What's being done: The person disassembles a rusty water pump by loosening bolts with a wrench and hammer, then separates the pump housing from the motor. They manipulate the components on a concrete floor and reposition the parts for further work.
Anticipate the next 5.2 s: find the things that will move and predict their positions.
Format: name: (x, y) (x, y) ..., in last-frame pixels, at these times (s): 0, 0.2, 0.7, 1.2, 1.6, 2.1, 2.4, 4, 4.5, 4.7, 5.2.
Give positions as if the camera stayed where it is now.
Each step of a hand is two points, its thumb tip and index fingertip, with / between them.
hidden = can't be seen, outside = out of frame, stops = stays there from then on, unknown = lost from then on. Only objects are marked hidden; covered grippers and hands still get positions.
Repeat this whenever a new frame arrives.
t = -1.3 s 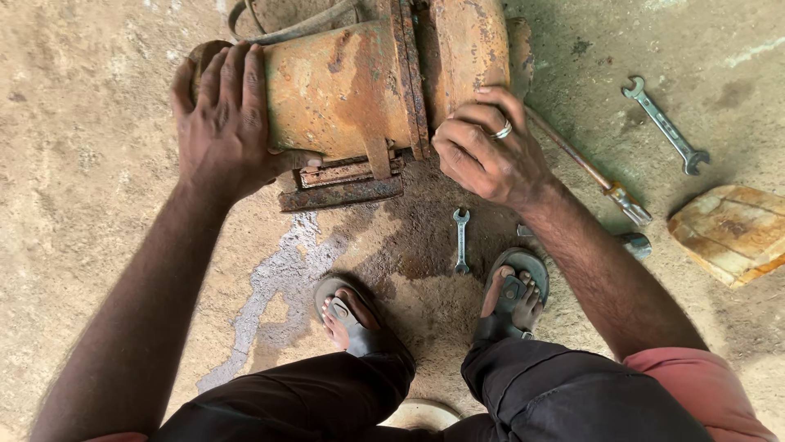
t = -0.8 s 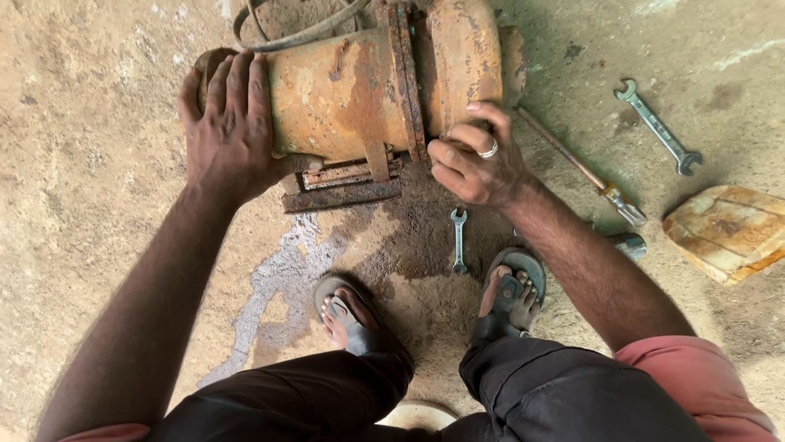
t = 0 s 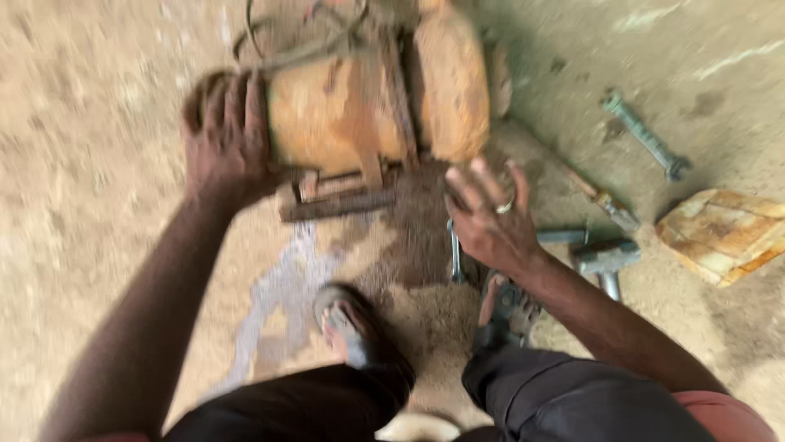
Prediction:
rusty water pump with motor: (356, 108) (353, 111) (354, 107) (355, 109) (353, 108) (348, 106) (347, 108) (377, 118) (376, 129) (374, 141) (383, 211)
left hand: (313, 175)/(251, 68) (314, 178)/(252, 68) (310, 179)/(257, 70) (315, 180)/(257, 70) (313, 182)/(253, 71) (309, 184)/(253, 71) (306, 180)/(250, 70) (247, 82)/(241, 80) (241, 102)/(238, 79) (231, 123)/(222, 92) (273, 212)/(229, 175)
right hand: (451, 210)/(456, 206) (433, 179)/(436, 166) (432, 148)/(442, 151) (436, 190)/(448, 161) (418, 177)/(433, 159) (428, 246)/(435, 239) (507, 209)/(509, 206) outside unknown

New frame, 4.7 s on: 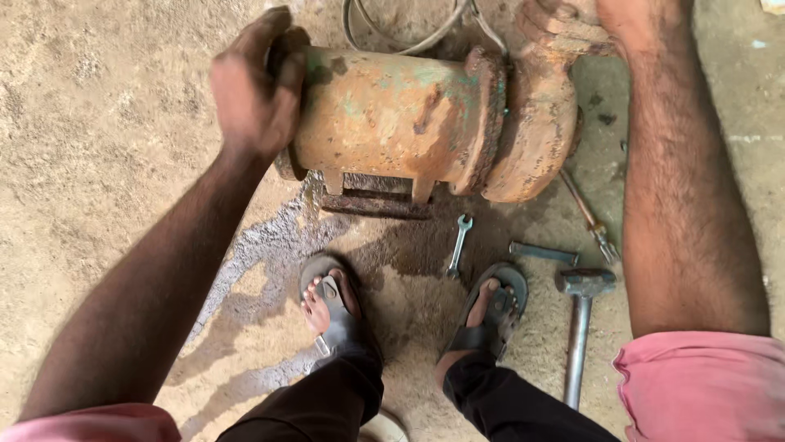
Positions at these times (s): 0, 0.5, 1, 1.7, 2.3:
rusty water pump with motor: (420, 120) (424, 189) (422, 203) (423, 172) (444, 147)
left hand: (282, 54)/(283, 19) (302, 161)/(268, 108) (314, 182)/(280, 123) (337, 223)/(273, 181) (310, 154)/(265, 65)

